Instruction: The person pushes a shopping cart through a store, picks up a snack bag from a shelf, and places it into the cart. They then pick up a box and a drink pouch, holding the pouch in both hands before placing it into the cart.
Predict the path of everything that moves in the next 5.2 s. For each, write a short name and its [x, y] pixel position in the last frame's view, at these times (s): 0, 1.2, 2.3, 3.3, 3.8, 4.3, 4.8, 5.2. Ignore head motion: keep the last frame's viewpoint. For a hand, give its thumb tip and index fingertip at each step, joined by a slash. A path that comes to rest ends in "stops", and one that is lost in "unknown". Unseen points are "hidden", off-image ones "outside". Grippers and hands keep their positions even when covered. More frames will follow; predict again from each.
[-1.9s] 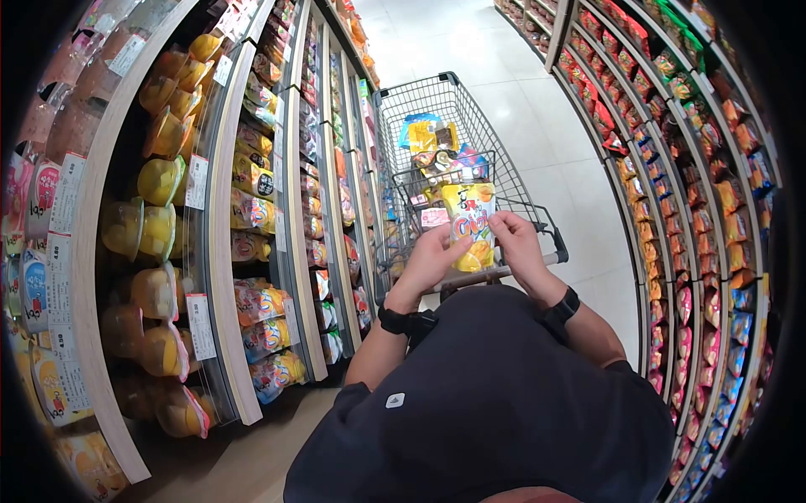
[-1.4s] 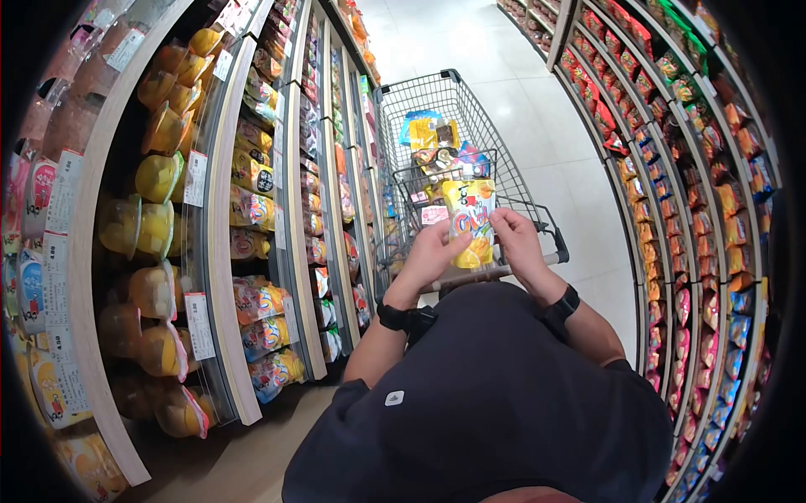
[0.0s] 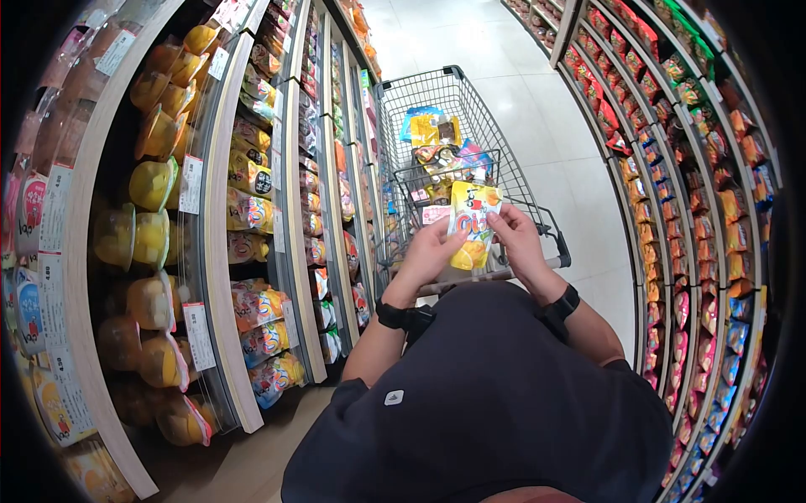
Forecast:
yellow jelly drink pouch: [472, 224] [333, 230] [265, 258] [251, 253] stops
left hand: [466, 232]/[470, 224] [340, 242]/[339, 234] [256, 267]/[260, 262] [247, 262]/[234, 259] [249, 267]/[239, 263] [251, 263]/[251, 261] [252, 266]/[260, 262] [252, 265]/[235, 266]
right hand: [490, 213]/[484, 210] [519, 232]/[518, 228] [513, 235]/[514, 232] unknown

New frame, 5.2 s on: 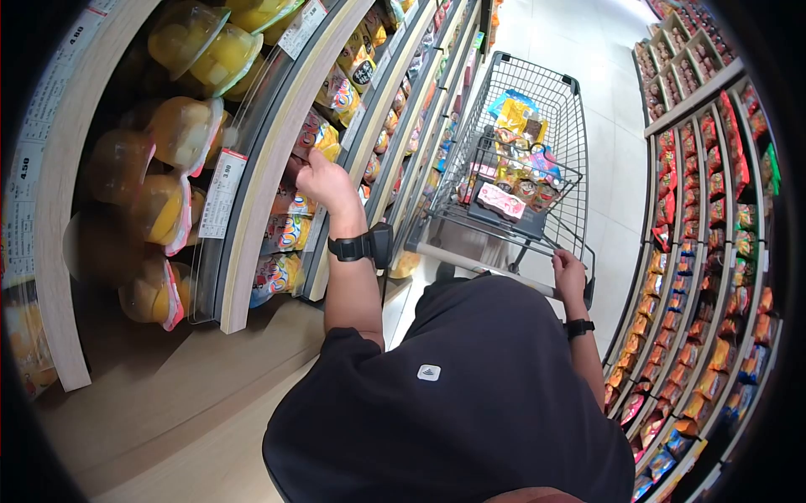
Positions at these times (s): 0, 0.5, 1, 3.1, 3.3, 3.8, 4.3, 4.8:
left hand: [312, 147]/[291, 139] [315, 141]/[327, 157] [315, 138]/[326, 170] [320, 136]/[333, 162] [322, 136]/[331, 169] [319, 137]/[329, 163] [319, 137]/[328, 168] [322, 137]/[334, 164]

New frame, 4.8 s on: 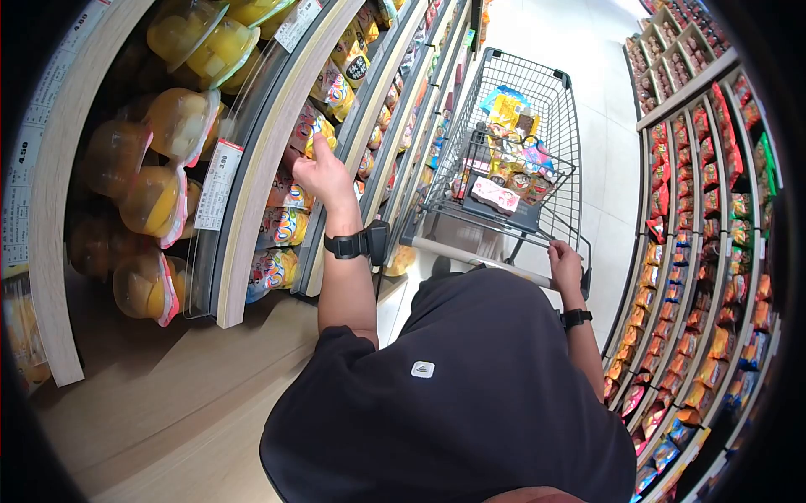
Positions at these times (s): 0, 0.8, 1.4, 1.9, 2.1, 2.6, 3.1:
left hand: [317, 130]/[329, 158] [312, 133]/[320, 164] [314, 131]/[322, 159] [318, 132]/[328, 160] [316, 131]/[328, 156] [313, 131]/[323, 140] [324, 138]/[311, 146]

